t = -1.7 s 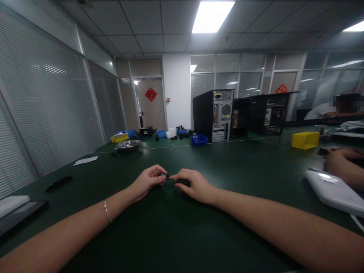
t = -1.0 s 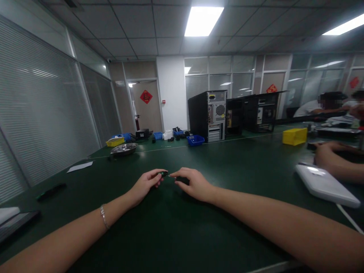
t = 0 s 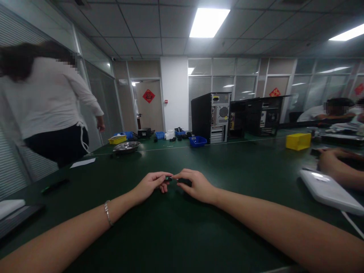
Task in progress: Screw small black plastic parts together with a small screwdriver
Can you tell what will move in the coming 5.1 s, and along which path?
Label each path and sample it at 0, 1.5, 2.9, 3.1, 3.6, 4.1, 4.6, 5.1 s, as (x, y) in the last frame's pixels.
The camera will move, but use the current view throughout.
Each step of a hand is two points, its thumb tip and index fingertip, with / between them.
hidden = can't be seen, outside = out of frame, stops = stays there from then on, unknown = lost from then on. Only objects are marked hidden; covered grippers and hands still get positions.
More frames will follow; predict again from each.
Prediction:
small screwdriver with black and green handle: (183, 180) (182, 179) (186, 174) (186, 174) (182, 194) (183, 187) (185, 175) (185, 173)
small black plastic shell: (168, 178) (163, 171) (168, 187) (168, 183) (165, 176) (165, 176) (169, 177) (171, 178)
tiny green circuit board: hidden hidden hidden (178, 200) (178, 200) (178, 200) (176, 181) (178, 179)
left hand: (167, 177)/(174, 176) (160, 170)/(163, 168) (173, 192)/(180, 185) (173, 190)/(180, 182) (164, 175)/(169, 171) (165, 176)/(168, 171) (170, 183)/(174, 174) (172, 185)/(175, 175)
right hand: (181, 185)/(173, 179) (180, 185)/(173, 178) (183, 178)/(178, 171) (183, 178)/(178, 171) (179, 210)/(174, 195) (179, 195)/(176, 192) (177, 179)/(177, 181) (179, 179)/(178, 178)

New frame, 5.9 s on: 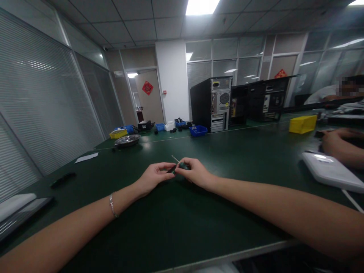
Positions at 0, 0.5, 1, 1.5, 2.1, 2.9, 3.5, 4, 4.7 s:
small black plastic shell: (171, 170) (171, 171) (126, 146) (96, 154) (167, 168) (167, 167) (169, 168) stops
left hand: (174, 176)/(177, 165) (174, 176)/(178, 166) (125, 150)/(129, 146) (101, 155)/(108, 151) (170, 170)/(174, 164) (169, 170)/(173, 165) (170, 171)/(174, 167) (170, 171)/(174, 166) (170, 169)/(173, 163)
right hand: (175, 170)/(176, 170) (176, 173)/(177, 171) (177, 172)/(175, 171) (177, 177)/(174, 174) (181, 167)/(175, 160) (181, 172)/(172, 165) (179, 171)/(176, 172) stops

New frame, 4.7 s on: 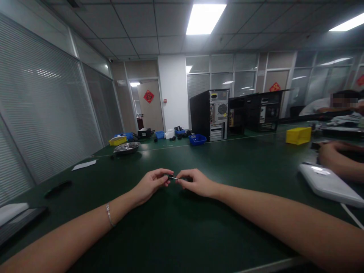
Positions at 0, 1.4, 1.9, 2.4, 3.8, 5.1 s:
small screwdriver with black and green handle: (184, 179) (185, 178) (184, 176) (184, 178) (186, 176) (178, 185)
small black plastic shell: (169, 177) (168, 170) (169, 173) (170, 177) (166, 186) (167, 177)
left hand: (169, 179)/(173, 172) (169, 176)/(172, 172) (169, 176)/(174, 174) (168, 176)/(175, 173) (170, 190)/(178, 183) (166, 179)/(167, 173)
right hand: (179, 183)/(175, 184) (180, 181)/(176, 181) (179, 180)/(174, 181) (178, 181)/(174, 184) (179, 179)/(176, 179) (177, 191)/(174, 189)

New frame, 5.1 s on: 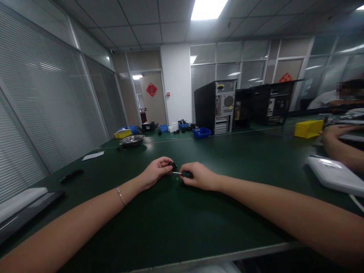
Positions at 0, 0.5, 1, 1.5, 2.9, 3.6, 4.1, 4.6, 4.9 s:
small screwdriver with black and green handle: (185, 174) (186, 166) (185, 165) (187, 164) (184, 167) (185, 168) (186, 172) (186, 171) (190, 166)
small black plastic shell: (173, 167) (174, 170) (177, 171) (177, 168) (177, 170) (177, 168) (138, 159) (106, 152) (168, 164)
tiny green circuit board: (178, 180) (179, 168) (179, 169) (178, 167) hidden hidden hidden hidden hidden
left hand: (173, 168)/(173, 163) (174, 168)/(177, 165) (176, 173)/(181, 166) (176, 169)/(178, 165) (178, 172)/(183, 168) (176, 167)/(179, 163) unknown
right hand: (184, 180)/(180, 178) (185, 172)/(180, 169) (185, 171)/(180, 169) (184, 170)/(180, 168) (182, 172)/(180, 171) (183, 172)/(180, 170) (184, 177)/(179, 175) (184, 177)/(180, 175) (185, 170)/(180, 164)

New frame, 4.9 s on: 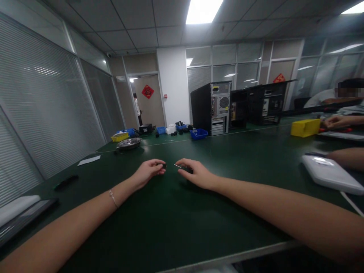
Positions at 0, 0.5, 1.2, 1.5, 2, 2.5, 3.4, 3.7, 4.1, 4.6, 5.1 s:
small black plastic shell: (164, 166) (171, 167) (171, 170) (172, 171) (171, 172) (170, 171) (168, 166) (168, 166) (168, 167) (171, 171) (166, 175)
left hand: (161, 166)/(163, 162) (168, 169)/(170, 165) (169, 172)/(172, 167) (170, 172)/(173, 168) (169, 173)/(173, 169) (169, 172)/(173, 165) (168, 169)/(173, 162) (169, 168)/(174, 163) (170, 171)/(174, 165) (169, 172)/(175, 168) (173, 181)/(174, 180)
right hand: (181, 172)/(176, 166) (180, 173)/(174, 169) (180, 175)/(176, 174) (180, 175)/(176, 174) (180, 177)/(175, 176) (179, 175)/(175, 176) (179, 172)/(175, 173) (179, 172)/(176, 174) (179, 171)/(176, 174) (178, 173)/(175, 177) (181, 166)/(178, 168)

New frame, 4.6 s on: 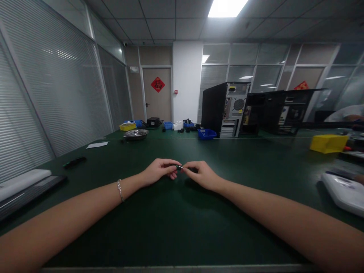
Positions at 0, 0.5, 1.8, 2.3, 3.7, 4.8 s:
small screwdriver with black and green handle: (191, 169) (195, 164) (191, 178) (188, 167) stops
small black plastic shell: (178, 168) (173, 171) (175, 167) (177, 172) (178, 170) (132, 137)
left hand: (176, 168)/(182, 166) (180, 178)/(180, 177) (176, 165)/(181, 163) (179, 171)/(184, 169) (180, 173)/(184, 170) (133, 140)/(136, 138)
right hand: (185, 171)/(181, 174) (190, 164)/(185, 166) (189, 185)/(185, 183) (184, 174)/(181, 168) (183, 173)/(180, 169) (186, 171)/(183, 167)

